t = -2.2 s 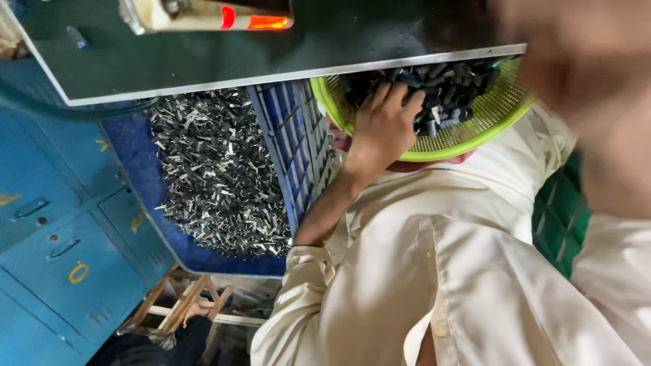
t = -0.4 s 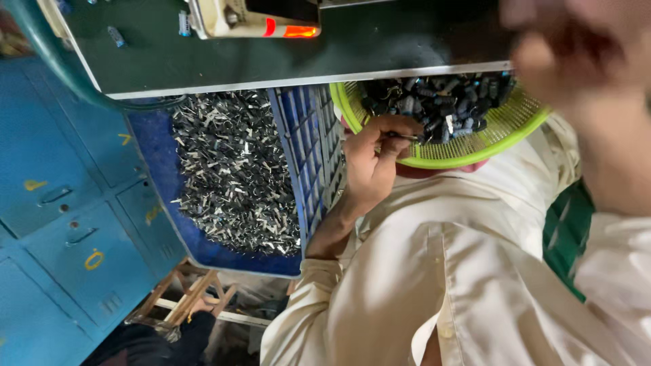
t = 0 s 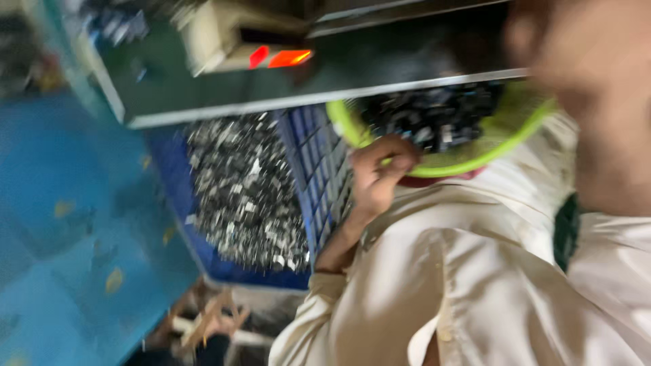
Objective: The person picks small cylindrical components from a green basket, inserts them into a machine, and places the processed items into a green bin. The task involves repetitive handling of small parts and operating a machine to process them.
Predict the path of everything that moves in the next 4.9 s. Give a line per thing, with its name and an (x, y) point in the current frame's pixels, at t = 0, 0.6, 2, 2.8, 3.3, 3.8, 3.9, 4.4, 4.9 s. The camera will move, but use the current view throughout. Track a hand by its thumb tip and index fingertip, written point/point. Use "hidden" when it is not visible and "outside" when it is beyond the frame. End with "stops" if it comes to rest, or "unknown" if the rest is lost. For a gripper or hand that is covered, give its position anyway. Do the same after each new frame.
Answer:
left hand: (402, 160)/(408, 161) (416, 141)/(411, 151) (350, 173)/(359, 166) (391, 122)/(384, 87) (383, 115)/(379, 89) (446, 143)/(426, 141) (437, 140)/(421, 130) (430, 140)/(427, 136) (404, 144)/(406, 142)
right hand: (507, 33)/(521, 17) outside (438, 92)/(454, 75) (542, 86)/(608, 36) unknown

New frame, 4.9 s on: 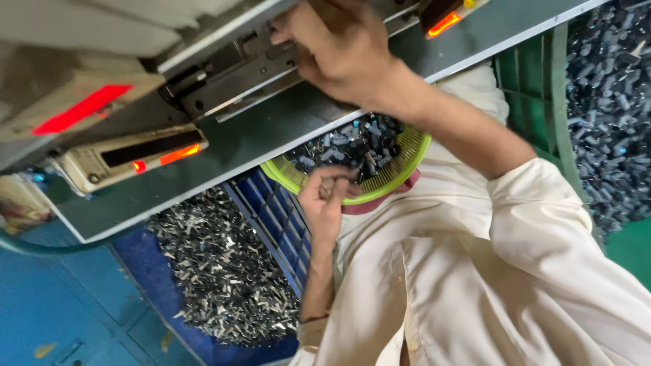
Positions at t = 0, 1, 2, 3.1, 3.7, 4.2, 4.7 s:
small grey cylindrical component with blue tip: hidden (357, 167) (343, 56) hidden hidden hidden hidden
left hand: (342, 179)/(344, 177) (352, 177)/(338, 167) (230, 245)/(226, 232) (358, 201)/(350, 200) (346, 181)/(339, 169) (352, 161)/(365, 135) (312, 179)/(313, 171)
right hand: (320, 48)/(295, 43) (368, 155)/(366, 146) (335, 89)/(346, 68) (378, 190)/(396, 176) unknown

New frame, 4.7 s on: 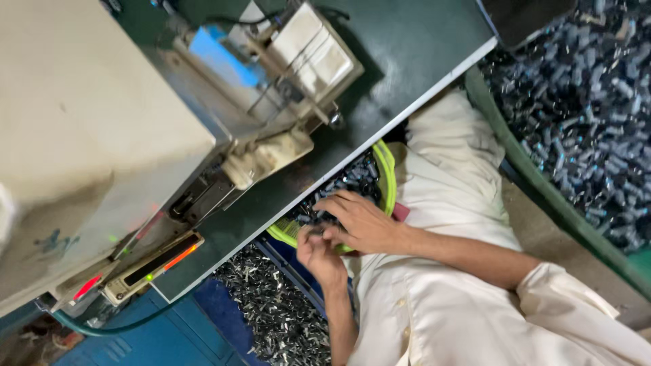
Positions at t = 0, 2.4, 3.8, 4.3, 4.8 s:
small grey cylindrical component with blue tip: hidden (333, 231) (333, 97) hidden hidden
left hand: (318, 231)/(318, 225) (349, 228)/(332, 222) (309, 253)/(301, 253) (310, 248)/(304, 243) (309, 262)/(293, 253)
right hand: (326, 234)/(318, 216) (311, 175)/(313, 176) (327, 112)/(331, 110) unknown

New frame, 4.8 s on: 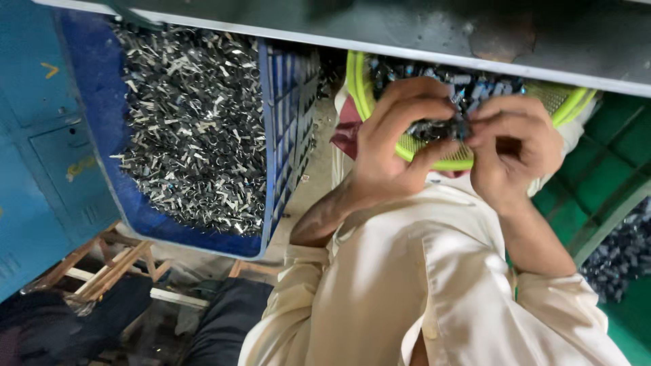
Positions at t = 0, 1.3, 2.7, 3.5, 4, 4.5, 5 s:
left hand: (444, 145)/(439, 119) (444, 117)/(452, 112) (373, 129)/(390, 134) (416, 146)/(415, 134) (386, 157)/(402, 143) (435, 111)/(456, 94) (456, 142)/(477, 120)
right hand: (472, 118)/(487, 121) (590, 43)/(603, 18) outside (446, 123)/(472, 118) unknown

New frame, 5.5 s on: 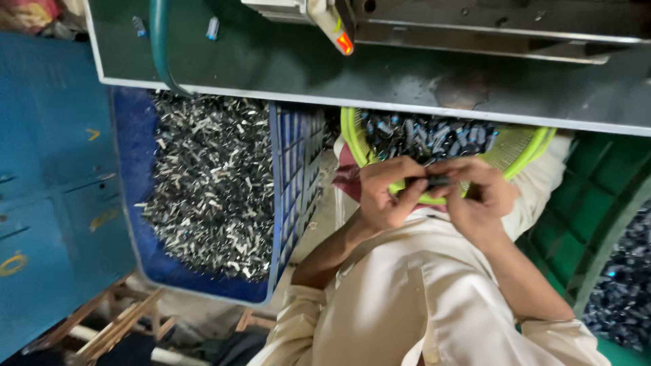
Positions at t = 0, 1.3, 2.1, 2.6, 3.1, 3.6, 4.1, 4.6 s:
left hand: (422, 180)/(422, 174) (430, 190)/(425, 176) (291, 176)/(337, 172) (384, 173)/(389, 168) (434, 178)/(438, 163) (412, 185)/(416, 180) (383, 165)/(378, 157) (395, 179)/(389, 167)
right hand: (446, 177)/(466, 171) (455, 174)/(459, 165) (547, 28)/(548, 27) (455, 162)/(462, 158) (447, 178)/(454, 166) (436, 178)/(448, 166) (522, 53)/(546, 53) (530, 52)/(535, 52)

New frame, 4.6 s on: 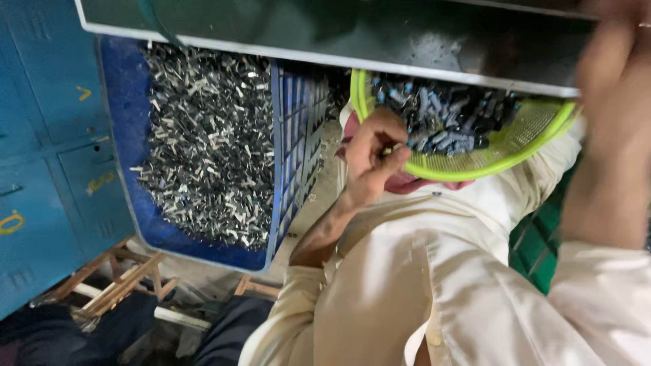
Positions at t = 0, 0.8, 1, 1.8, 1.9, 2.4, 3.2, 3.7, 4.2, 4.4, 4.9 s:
small grey cylindrical component with blue tip: hidden (451, 138) (471, 135) hidden hidden hidden hidden hidden hidden hidden hidden
left hand: (403, 152)/(398, 138) (415, 186)/(418, 179) (252, 145)/(261, 136) outside outside (453, 149)/(440, 140) outside outside outside (464, 78)/(479, 86) (443, 122)/(449, 112)
right hand: (568, 14)/(574, 15) (446, 140)/(466, 133) (472, 131)/(484, 124) (485, 125)/(473, 128) (441, 143)/(449, 138) (440, 150)/(447, 147) (563, 73)/(578, 64) (572, 68)/(575, 55) (573, 60)/(586, 67) (554, 105)/(562, 100) (549, 135)/(530, 144)

